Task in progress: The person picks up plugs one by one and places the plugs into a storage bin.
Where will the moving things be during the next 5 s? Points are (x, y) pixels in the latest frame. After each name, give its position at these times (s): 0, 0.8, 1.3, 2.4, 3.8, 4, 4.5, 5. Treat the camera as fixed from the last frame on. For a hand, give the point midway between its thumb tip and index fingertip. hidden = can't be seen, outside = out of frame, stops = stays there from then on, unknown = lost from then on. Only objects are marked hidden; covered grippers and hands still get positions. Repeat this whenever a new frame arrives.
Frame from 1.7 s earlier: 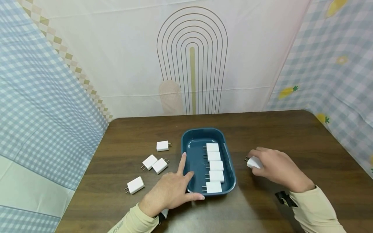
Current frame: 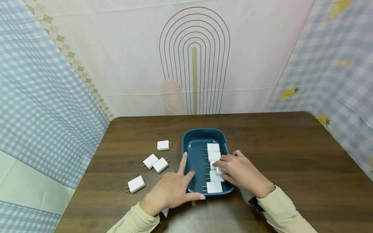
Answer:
white plug: (161, 165) (161, 165) (161, 165) (164, 166) (188, 170) (191, 173) (191, 177) (193, 179)
left hand: (201, 183) (195, 175) (170, 161) (165, 166) (193, 168) (195, 172) (196, 177) (198, 179)
right hand: (217, 172) (216, 166) (217, 160) (223, 156) stops

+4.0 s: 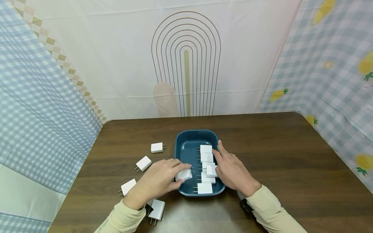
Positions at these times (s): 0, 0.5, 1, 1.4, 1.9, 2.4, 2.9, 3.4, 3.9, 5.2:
white plug: (184, 175) (185, 179) (186, 180) stops
white plug: (160, 183) (160, 183) (160, 183) (160, 183) (160, 183) (160, 183) (160, 183) (160, 183) (160, 183) (161, 172)
left hand: (189, 173) (190, 178) (191, 180) (192, 182) (193, 184) (194, 182) (185, 170) (165, 173) (164, 182) (162, 175)

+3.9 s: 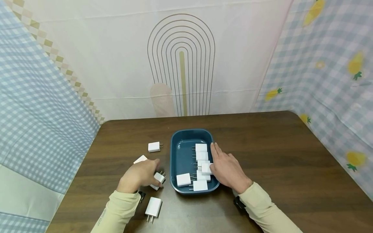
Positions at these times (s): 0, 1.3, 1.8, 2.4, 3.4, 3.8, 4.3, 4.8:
white plug: (157, 181) (157, 171) (159, 169) (168, 167) (184, 170) stops
left hand: (160, 180) (159, 173) (161, 170) (171, 167) (189, 172) (188, 170) stops

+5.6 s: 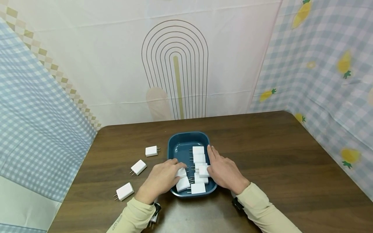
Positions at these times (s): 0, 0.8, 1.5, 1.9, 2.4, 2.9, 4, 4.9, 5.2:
white plug: (154, 217) (154, 217) (154, 217) (154, 217) (154, 217) (153, 215) (157, 203) (157, 186) (157, 183)
left hand: (185, 172) (185, 173) (179, 177) (159, 187) (161, 201) (161, 205) (161, 198) (159, 187) (161, 185)

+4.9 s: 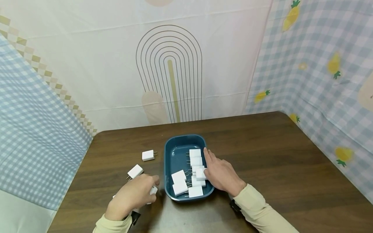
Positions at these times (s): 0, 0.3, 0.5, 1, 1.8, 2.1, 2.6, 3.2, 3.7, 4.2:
white plug: (153, 191) (153, 188) (153, 187) (154, 182) (154, 182) (154, 182) (155, 182) (159, 181) (163, 181) (166, 182)
left hand: (156, 191) (158, 189) (159, 190) (158, 183) (154, 182) (160, 180) (162, 180) (164, 181) (167, 181) (171, 182)

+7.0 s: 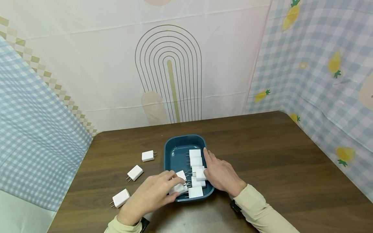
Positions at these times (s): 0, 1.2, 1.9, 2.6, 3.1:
white plug: (177, 188) (179, 188) (183, 189) stops

